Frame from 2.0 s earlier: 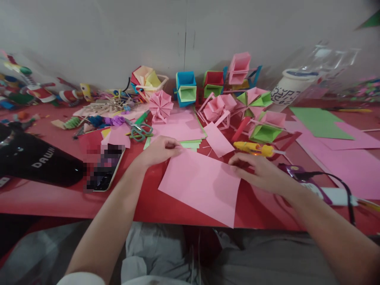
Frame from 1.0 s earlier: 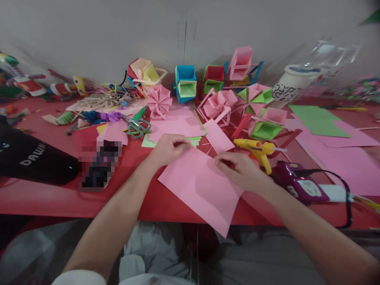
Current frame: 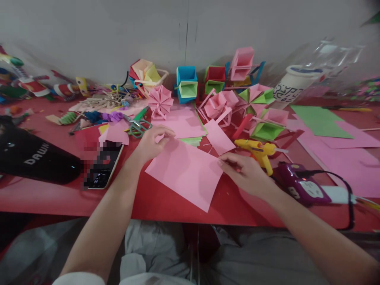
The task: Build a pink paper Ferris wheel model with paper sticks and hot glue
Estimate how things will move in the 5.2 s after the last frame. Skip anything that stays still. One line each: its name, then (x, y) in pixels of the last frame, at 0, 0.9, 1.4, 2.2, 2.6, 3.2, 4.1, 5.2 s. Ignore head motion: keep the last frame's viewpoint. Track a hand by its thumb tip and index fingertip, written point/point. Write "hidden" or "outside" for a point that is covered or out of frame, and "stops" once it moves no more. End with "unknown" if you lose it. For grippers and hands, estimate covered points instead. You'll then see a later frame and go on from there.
pink paper sheet: (185, 173) (193, 179) (194, 175) (206, 197) (182, 171) (184, 164) (194, 178) (194, 163)
left hand: (171, 137)/(176, 137) (169, 149)/(171, 150) (174, 134)/(177, 138) (198, 151)/(201, 155) (171, 134)/(171, 135) (172, 131)/(172, 132) (181, 145)/(182, 143) (182, 136)/(179, 139)
right hand: (219, 162)/(217, 168) (228, 163)/(222, 163) (230, 161)/(226, 163) (217, 165)/(215, 171) (223, 166)/(223, 170) (215, 163)/(217, 153) (220, 160)/(214, 160) (215, 164)/(216, 174)

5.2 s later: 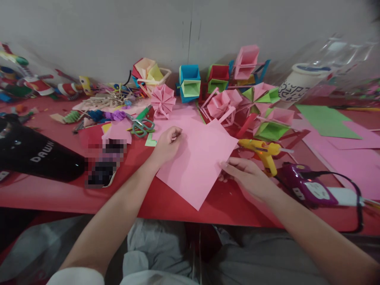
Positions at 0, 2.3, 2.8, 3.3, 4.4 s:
pink paper sheet: (197, 162) (206, 180) (216, 181) (213, 188) (216, 187)
left hand: (184, 135)/(181, 138) (184, 147)/(189, 140) (188, 139)/(193, 138) (192, 140)/(195, 139) (186, 156)/(194, 151)

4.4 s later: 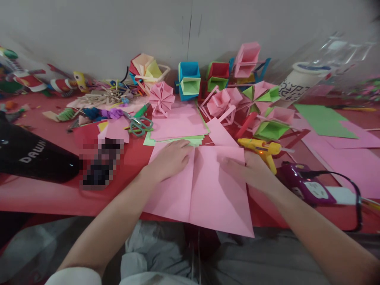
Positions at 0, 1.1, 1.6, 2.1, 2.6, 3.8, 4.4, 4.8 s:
pink paper sheet: (217, 188) (221, 187) (212, 167) (206, 161) (206, 164) (212, 151) (211, 156) (211, 157)
pink paper half-sheet: (170, 186) (172, 183) (167, 160) (164, 156) (162, 155) (167, 145) stops
left hand: (186, 156)/(194, 151) (186, 154)/(195, 146) (183, 150)/(185, 135) (184, 144)/(187, 134) (184, 144)/(187, 133) (181, 140)/(184, 128) (183, 143)/(185, 131) (183, 142)/(185, 131)
right hand: (224, 162)/(226, 163) (232, 167)/(241, 181) (227, 154)/(238, 168) (222, 151)/(232, 163) (222, 157)/(231, 171) (224, 156)/(227, 169) (222, 160)/(227, 174) (219, 169)/(229, 181)

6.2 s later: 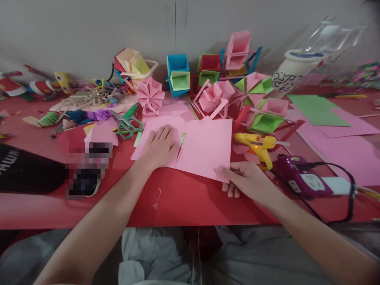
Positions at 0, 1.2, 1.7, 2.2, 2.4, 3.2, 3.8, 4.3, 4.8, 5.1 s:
pink paper sheet: (205, 149) (192, 144) (179, 139) (180, 149) (184, 156) (197, 168) (223, 166) (190, 135) (194, 139) (194, 138)
left hand: (175, 144)/(174, 130) (183, 132)/(181, 131) unknown
right hand: (214, 168)/(223, 183) (206, 134)/(203, 129) (187, 137)/(176, 126) (192, 138)/(185, 121) (190, 138)/(187, 120) (194, 127)/(194, 126) unknown

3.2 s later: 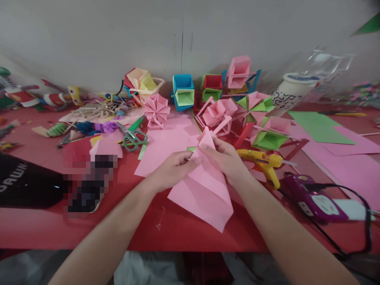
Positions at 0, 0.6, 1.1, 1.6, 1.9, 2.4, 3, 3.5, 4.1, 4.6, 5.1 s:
pink paper sheet: (203, 186) (230, 186) (196, 152) (200, 157) stops
left hand: (203, 158)/(198, 168) (200, 153)/(199, 149) (185, 143)/(177, 134) (189, 143)/(183, 139) (179, 140)/(173, 135) (177, 143)/(164, 135) (174, 142)/(163, 137) (177, 143)/(164, 137) (176, 143)/(164, 137) (175, 143)/(164, 138) (171, 140)/(162, 136)

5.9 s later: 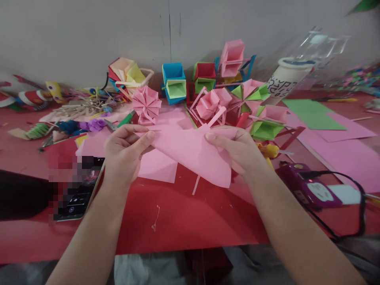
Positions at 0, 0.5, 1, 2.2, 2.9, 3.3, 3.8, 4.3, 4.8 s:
pink paper sheet: (192, 150) (194, 150) (194, 149) (196, 146) (196, 146) (196, 143) (199, 141) (205, 134) (205, 132)
left hand: (157, 133)/(146, 132) (148, 128)/(146, 128) (143, 126)/(144, 118) (166, 135)/(163, 137) (176, 137)/(175, 150) (180, 140)/(177, 153) (190, 144)/(187, 157) (202, 157)/(194, 160) (197, 150)/(191, 165)
right hand: (206, 136)/(206, 135) (207, 135)/(207, 134) (208, 135)/(207, 135) (210, 130)/(211, 130) (209, 128)/(209, 127) (211, 126)/(211, 123) (217, 123)/(218, 119) (226, 117)/(227, 116) (226, 117)/(227, 113)

